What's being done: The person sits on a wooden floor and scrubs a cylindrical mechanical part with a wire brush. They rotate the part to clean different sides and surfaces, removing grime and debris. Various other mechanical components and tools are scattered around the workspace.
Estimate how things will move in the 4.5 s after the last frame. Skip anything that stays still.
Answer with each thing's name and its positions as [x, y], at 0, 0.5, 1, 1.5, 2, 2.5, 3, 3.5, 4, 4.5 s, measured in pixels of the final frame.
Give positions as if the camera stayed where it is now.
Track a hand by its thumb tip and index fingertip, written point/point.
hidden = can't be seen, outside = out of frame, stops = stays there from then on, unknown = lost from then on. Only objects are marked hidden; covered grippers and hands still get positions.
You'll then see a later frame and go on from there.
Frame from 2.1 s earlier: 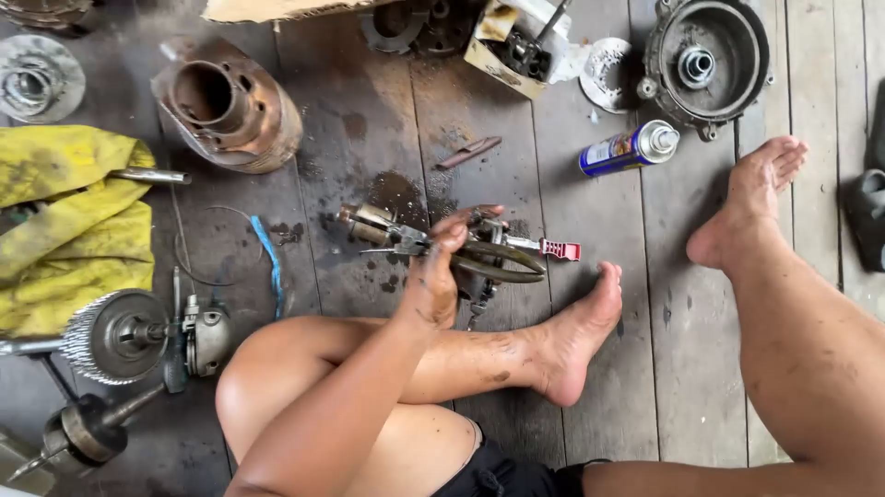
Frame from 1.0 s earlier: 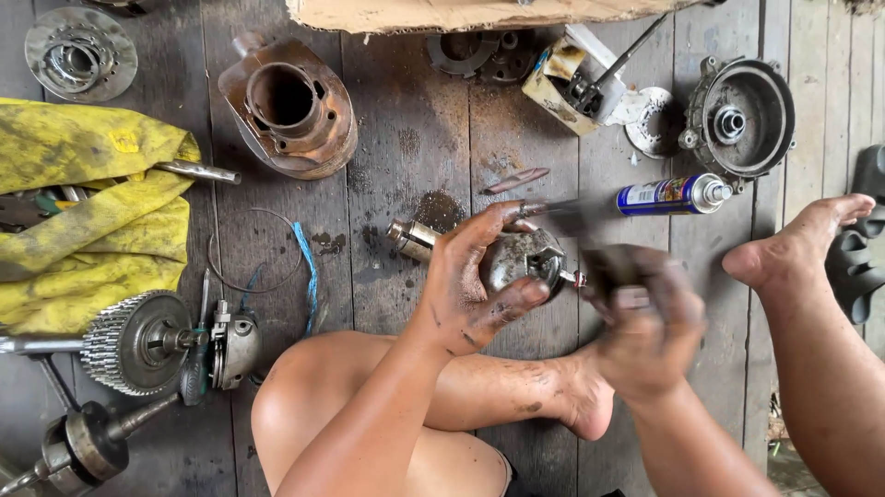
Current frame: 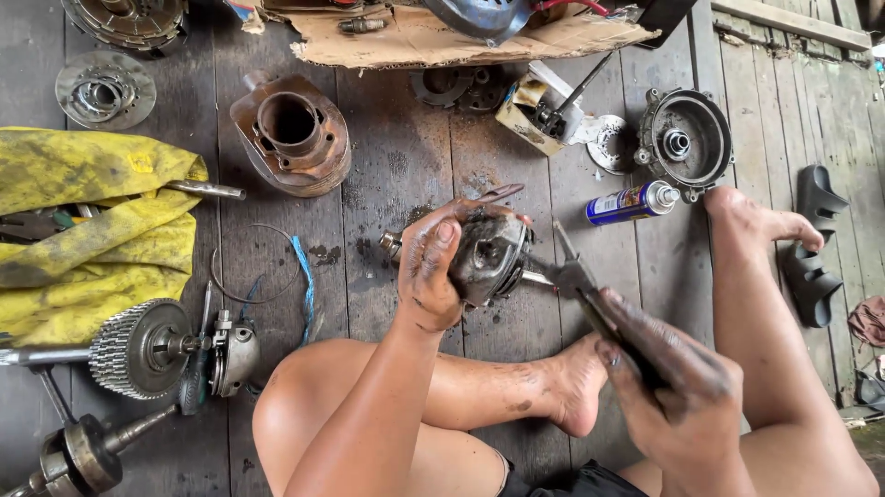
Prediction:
round greasy metal mechanical part: [488, 257] [477, 233] [487, 243] [493, 229] [504, 244] [507, 239] [496, 220] [509, 225] [522, 259] [482, 227]
circlip pliers: [588, 293] [622, 278] [601, 294] [624, 273] [592, 295] [599, 270] [545, 236] [589, 249] [585, 252] [576, 230]
left hand: [462, 233]/[496, 220] [438, 203]/[473, 183] [480, 251]/[500, 207] [503, 237]/[505, 205] [498, 235]/[506, 199] [510, 220]/[504, 210] [497, 209]/[489, 205] [491, 228]/[501, 181] [518, 225]/[522, 195] [466, 175]/[474, 187]
right hand: [608, 358]/[611, 306] [640, 346]/[657, 285] [648, 371]/[636, 312] [671, 354]/[670, 295] [647, 349]/[638, 299] [649, 336]/[639, 288] [595, 294]/[578, 241] [613, 313]/[624, 259] [609, 313]/[615, 262] [588, 271]/[595, 229]

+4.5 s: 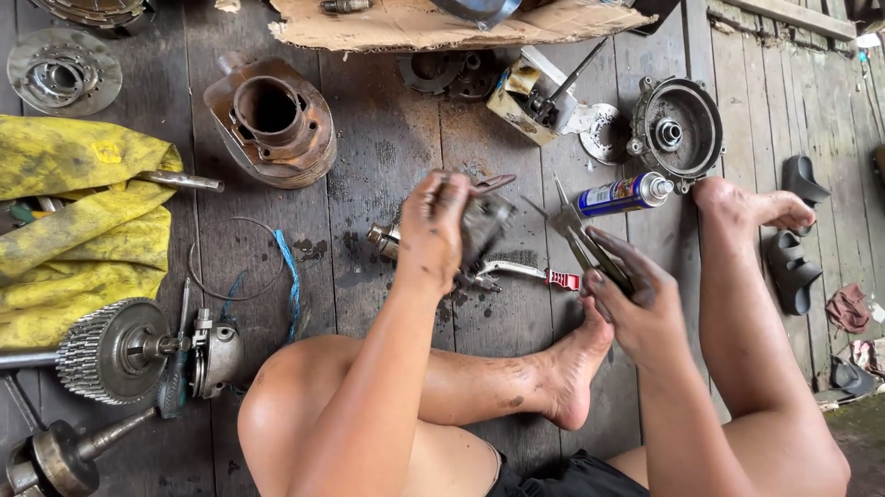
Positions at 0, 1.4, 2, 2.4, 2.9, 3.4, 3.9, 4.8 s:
round greasy metal mechanical part: [480, 228] [503, 212] [476, 159] [436, 169] [458, 172] [497, 184] [496, 214] [402, 190]
circlip pliers: [577, 235] [508, 243] stops
wire brush with red handle: [526, 271] [526, 271] [526, 271] [526, 271] [526, 271] [526, 271] [526, 271] [502, 276]
left hand: [466, 174]/[473, 186] [498, 190]/[468, 177] [462, 220]/[468, 190] [383, 171]/[361, 127] [342, 144]/[325, 111] [348, 140]/[328, 106] [366, 150]/[353, 116] [363, 161]/[401, 155]
right hand: [586, 275]/[594, 233] [503, 251]/[497, 245] [482, 188]/[512, 179] [447, 194]/[469, 167] [453, 165]/[459, 151] [497, 180]/[504, 166] [501, 208]/[502, 189] [537, 302]/[549, 276]

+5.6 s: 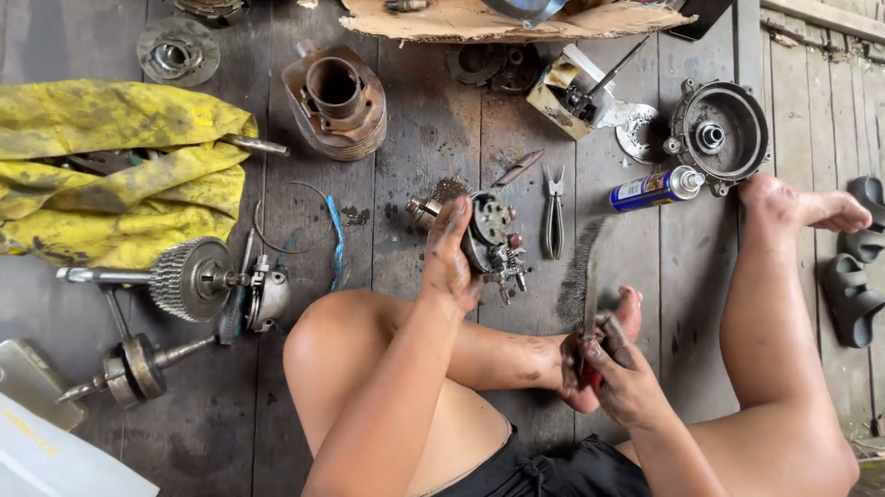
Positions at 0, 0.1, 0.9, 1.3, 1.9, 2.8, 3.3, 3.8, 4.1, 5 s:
round greasy metal mechanical part: [489, 235] [493, 242] [493, 261] [516, 288] [508, 296] [508, 284] [521, 291] [514, 286] [520, 285] [514, 303]
wire brush with red handle: [590, 297] [591, 280] [557, 277] [526, 334] [549, 307] [621, 242] [546, 284] [529, 308] [525, 324] [557, 305]
left hand: [466, 212]/[472, 203] [467, 210]/[468, 201] [484, 227]/[488, 223] [513, 254]/[520, 264] [517, 267]/[512, 268] [507, 237]/[493, 242] [515, 240]/[522, 249] [508, 251]/[512, 254] [512, 262]/[517, 258] [512, 260]/[513, 261]
right hand: [591, 347]/[586, 331] [589, 339]/[588, 315] [586, 247]/[582, 257] [558, 293]/[562, 302] [605, 279]/[602, 278] [609, 262]/[595, 268] [524, 292]/[554, 262] [521, 304]/[556, 270] [522, 317]/[557, 275] [603, 272]/[596, 294]

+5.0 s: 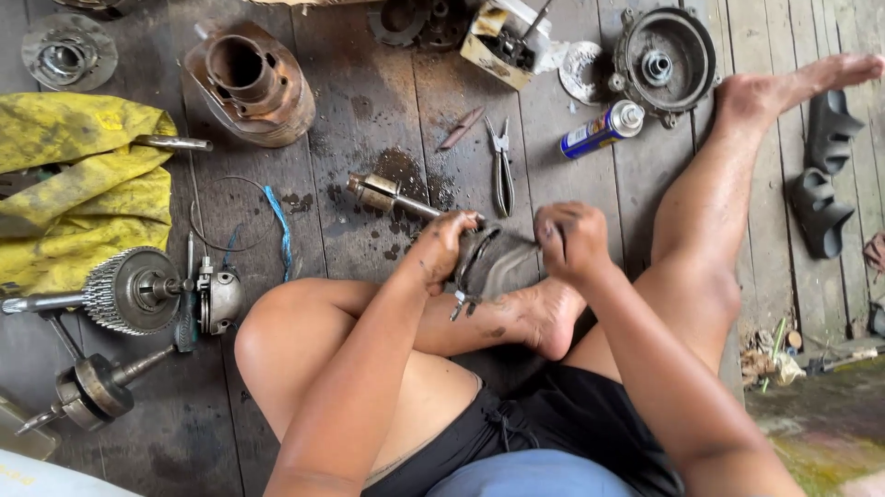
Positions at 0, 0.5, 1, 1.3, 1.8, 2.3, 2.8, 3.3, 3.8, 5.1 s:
round greasy metal mechanical part: [477, 260] [467, 259] [447, 225] [450, 210] [428, 203] [445, 213] [431, 204] [423, 197] [430, 203] [461, 214]
wire brush with red handle: [512, 257] [544, 206] [492, 229] [483, 255] [499, 226] [488, 225] [523, 238] [497, 244] [500, 244] [478, 264]
left hand: [467, 216]/[471, 217] [460, 213]/[466, 211] [428, 195]/[440, 185] [428, 182]/[430, 175] [414, 183]/[417, 171] [429, 187]/[425, 183] [404, 177]/[409, 167] [403, 208]/[398, 177] [412, 201]/[422, 185] [463, 202]/[473, 194]
right hand: [553, 216]/[553, 239] [572, 210]/[569, 234] [517, 232]/[525, 234] [508, 246]/[523, 239] [531, 240]/[551, 243] [513, 235]/[519, 234] [537, 242]/[539, 238] [541, 262]/[556, 254] [548, 263]/[574, 255] [519, 268]/[524, 256]

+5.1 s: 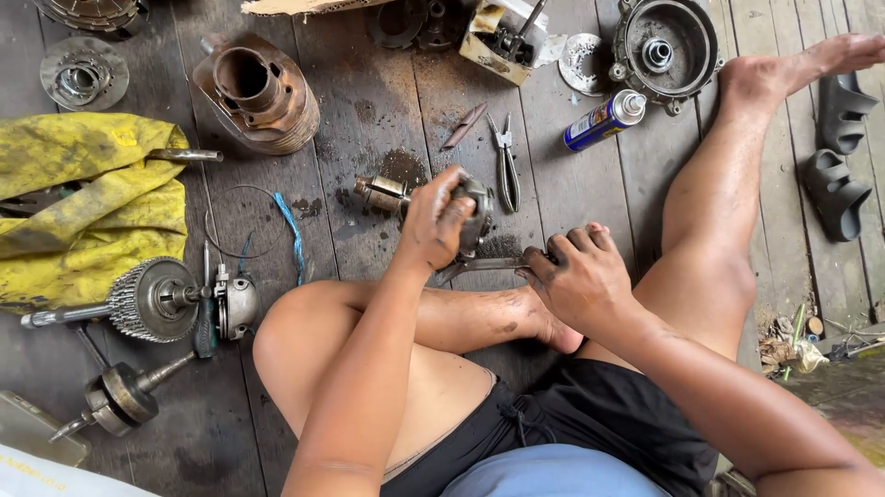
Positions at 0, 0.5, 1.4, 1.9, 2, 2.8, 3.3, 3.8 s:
round greasy metal mechanical part: [469, 214] [431, 203] [419, 199] [443, 191] [443, 192] [424, 199] [449, 207] [456, 206]
wire brush with red handle: [487, 264] [584, 206] [547, 182] [513, 241] [508, 243] [526, 236] [518, 242] [481, 245]
left hand: [470, 203]/[480, 195] [408, 188]/[420, 175] [398, 187]/[408, 184] [431, 175]/[441, 187] [425, 172]/[437, 187] [408, 163]/[412, 174] [432, 170]/[439, 185] [438, 164]/[439, 172]
right hand: [528, 266]/[533, 255] [628, 236]/[640, 226] [589, 208]/[595, 202] [550, 264]/[549, 259] [546, 267]/[547, 261] [566, 264]/[567, 245] [547, 261]/[554, 258] [508, 252]/[517, 253]

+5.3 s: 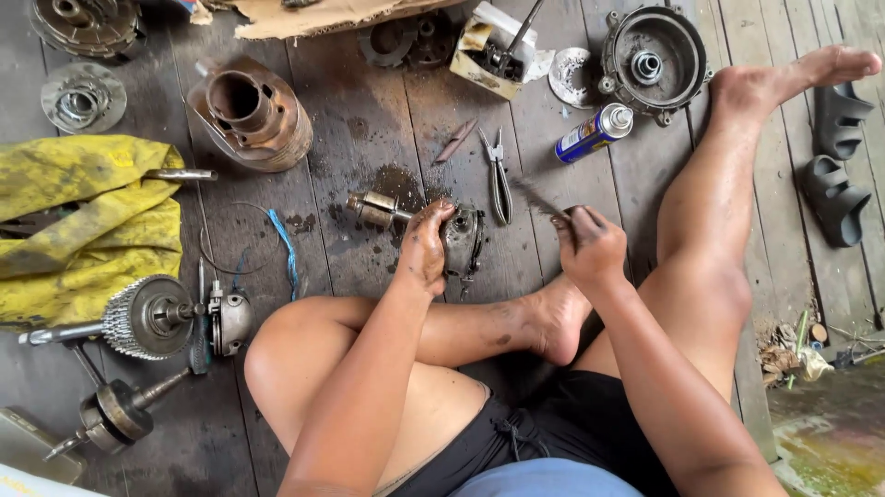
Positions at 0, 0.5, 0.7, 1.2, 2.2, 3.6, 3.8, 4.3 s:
round greasy metal mechanical part: [463, 240] [468, 251] [468, 259] [432, 215] [476, 246] [462, 246] [473, 242] [453, 241]
wire brush with red handle: [545, 203] [503, 254] [540, 250] [546, 227] [512, 249] [540, 248] [495, 297] [518, 256]
left hand: [442, 206]/[447, 208] [456, 218]/[458, 229] [459, 222]/[461, 236] [405, 200]/[424, 189] [455, 202]/[470, 208] [438, 195]/[452, 196] [449, 199]/[459, 204] [423, 219]/[424, 207]
right hand: [553, 227]/[561, 234] [530, 261]/[543, 259] [547, 259]/[557, 270] [556, 245]/[551, 258] [547, 216]/[546, 226] [568, 226]/[571, 221] [526, 248]/[528, 245] [538, 234]/[541, 233]

